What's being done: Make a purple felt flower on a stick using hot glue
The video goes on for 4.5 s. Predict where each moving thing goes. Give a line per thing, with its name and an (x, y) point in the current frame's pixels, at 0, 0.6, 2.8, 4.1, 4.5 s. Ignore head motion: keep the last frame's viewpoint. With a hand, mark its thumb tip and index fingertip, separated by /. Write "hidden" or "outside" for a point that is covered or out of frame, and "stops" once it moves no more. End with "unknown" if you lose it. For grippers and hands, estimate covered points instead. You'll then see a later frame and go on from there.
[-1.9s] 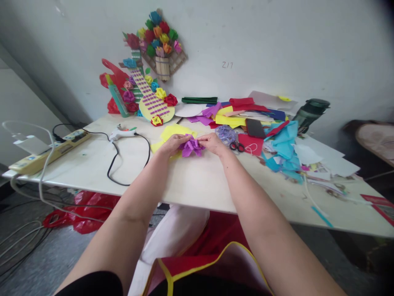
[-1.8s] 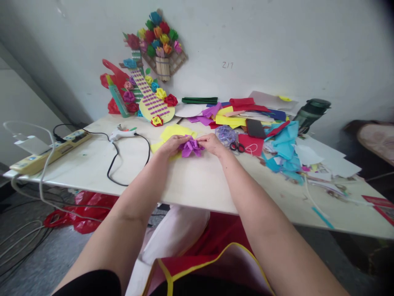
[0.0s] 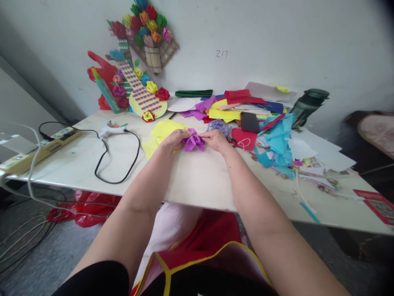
purple felt flower: (194, 141) (192, 141) (186, 133) (196, 138) (196, 139)
thin wooden stick: (206, 136) (205, 138) (206, 131) (203, 121) (203, 120)
left hand: (196, 134)/(194, 136) (191, 134)/(192, 132) (182, 124)/(182, 125) (192, 127)/(194, 124) (192, 131)/(195, 122)
right hand: (201, 139)/(196, 137) (200, 138)/(194, 137) (213, 135)/(209, 134) (205, 132)/(208, 135) (204, 132)/(207, 135)

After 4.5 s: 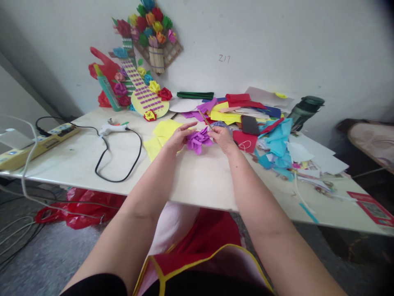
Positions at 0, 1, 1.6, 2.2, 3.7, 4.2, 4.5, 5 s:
purple felt flower: (199, 140) (201, 141) (202, 141) (200, 138) (199, 138) (198, 142) (198, 145) (196, 148)
thin wooden stick: (206, 121) (208, 121) (209, 120) (208, 122) hidden (204, 126) (203, 130) (201, 134)
left hand: (196, 131)/(198, 123) (198, 134)/(200, 125) (198, 135)/(201, 129) (196, 132)/(198, 130) (196, 131)/(194, 133) (197, 133)/(195, 135) (198, 136)/(197, 138) (199, 138)/(200, 138)

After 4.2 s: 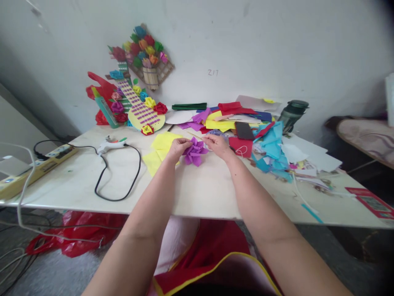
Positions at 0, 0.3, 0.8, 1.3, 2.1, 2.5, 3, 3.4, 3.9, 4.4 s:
thin wooden stick: (201, 136) (200, 140) (198, 144) (200, 145) stops
right hand: (202, 139)/(201, 141) (200, 142)/(200, 146) (200, 145)/(199, 147) (200, 147)/(197, 147) (199, 146)/(195, 145) (199, 147)/(195, 144) (200, 147)/(194, 145) (199, 145)/(195, 147) stops

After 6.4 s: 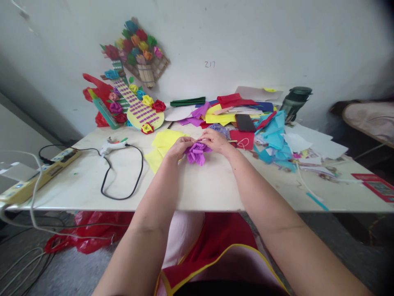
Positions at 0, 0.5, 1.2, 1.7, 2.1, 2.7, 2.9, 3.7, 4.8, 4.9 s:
purple felt flower: (197, 153) (197, 152) (197, 152) (195, 149) (195, 150) (199, 153) (199, 151) (196, 148) (199, 144) (197, 144)
thin wooden stick: (201, 139) (202, 140) (204, 141) (207, 141) (207, 141) (208, 142) (207, 141) (209, 140) stops
left hand: (198, 144)/(196, 145) (197, 144)/(197, 145) (198, 145)/(197, 145) (198, 142)/(195, 144) (198, 143)/(195, 146) (201, 145)/(198, 145) (200, 144)/(197, 144) (194, 138)/(194, 137) (196, 137)/(196, 140) (193, 133)/(195, 137)

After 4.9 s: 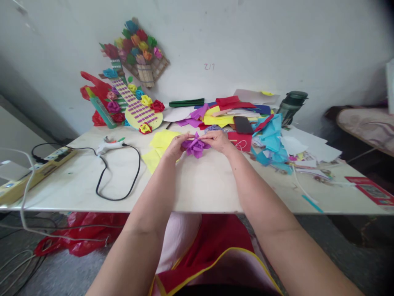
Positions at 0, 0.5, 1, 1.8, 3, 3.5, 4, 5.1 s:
purple felt flower: (195, 146) (192, 150) (192, 148) (194, 149) (194, 148) (193, 143) (190, 140) (199, 138)
thin wooden stick: (207, 139) (206, 142) (206, 142) (208, 140) (209, 140) (209, 139) (212, 137) (208, 126)
left hand: (191, 134)/(193, 138) (193, 141)/(192, 141) (190, 138)/(190, 139) (193, 138)/(193, 139) (196, 145)/(195, 139) (195, 143)/(193, 137) (192, 140)/(189, 134) (196, 138)/(192, 129)
right hand: (201, 140)/(197, 139) (196, 144)/(194, 145) (197, 143)/(194, 143) (201, 139)/(197, 140) (200, 139)/(197, 140) (199, 138)/(197, 135) (205, 136)/(204, 135) (205, 134)/(205, 129)

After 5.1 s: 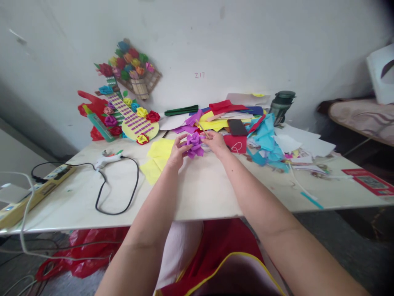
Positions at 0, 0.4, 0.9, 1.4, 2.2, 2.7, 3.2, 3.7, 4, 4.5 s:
purple felt flower: (195, 145) (195, 150) (193, 152) (196, 153) (195, 155) (194, 159) stops
thin wooden stick: (203, 132) (201, 132) (199, 134) (199, 135) (197, 137) (196, 144) stops
left hand: (191, 145)/(187, 136) (192, 143)/(190, 142) (191, 143)/(189, 144) (196, 145)/(192, 148) (193, 146)/(190, 150) (193, 149)/(193, 149) (195, 150)/(195, 152) (195, 150)/(194, 149) (194, 150)/(193, 149) (192, 148)/(189, 151)
right hand: (200, 140)/(200, 135) (199, 142)/(197, 136) (199, 145)/(196, 139) (198, 145)/(195, 139) (198, 139)/(198, 144) (197, 145)/(192, 143) (197, 148)/(192, 147) stops

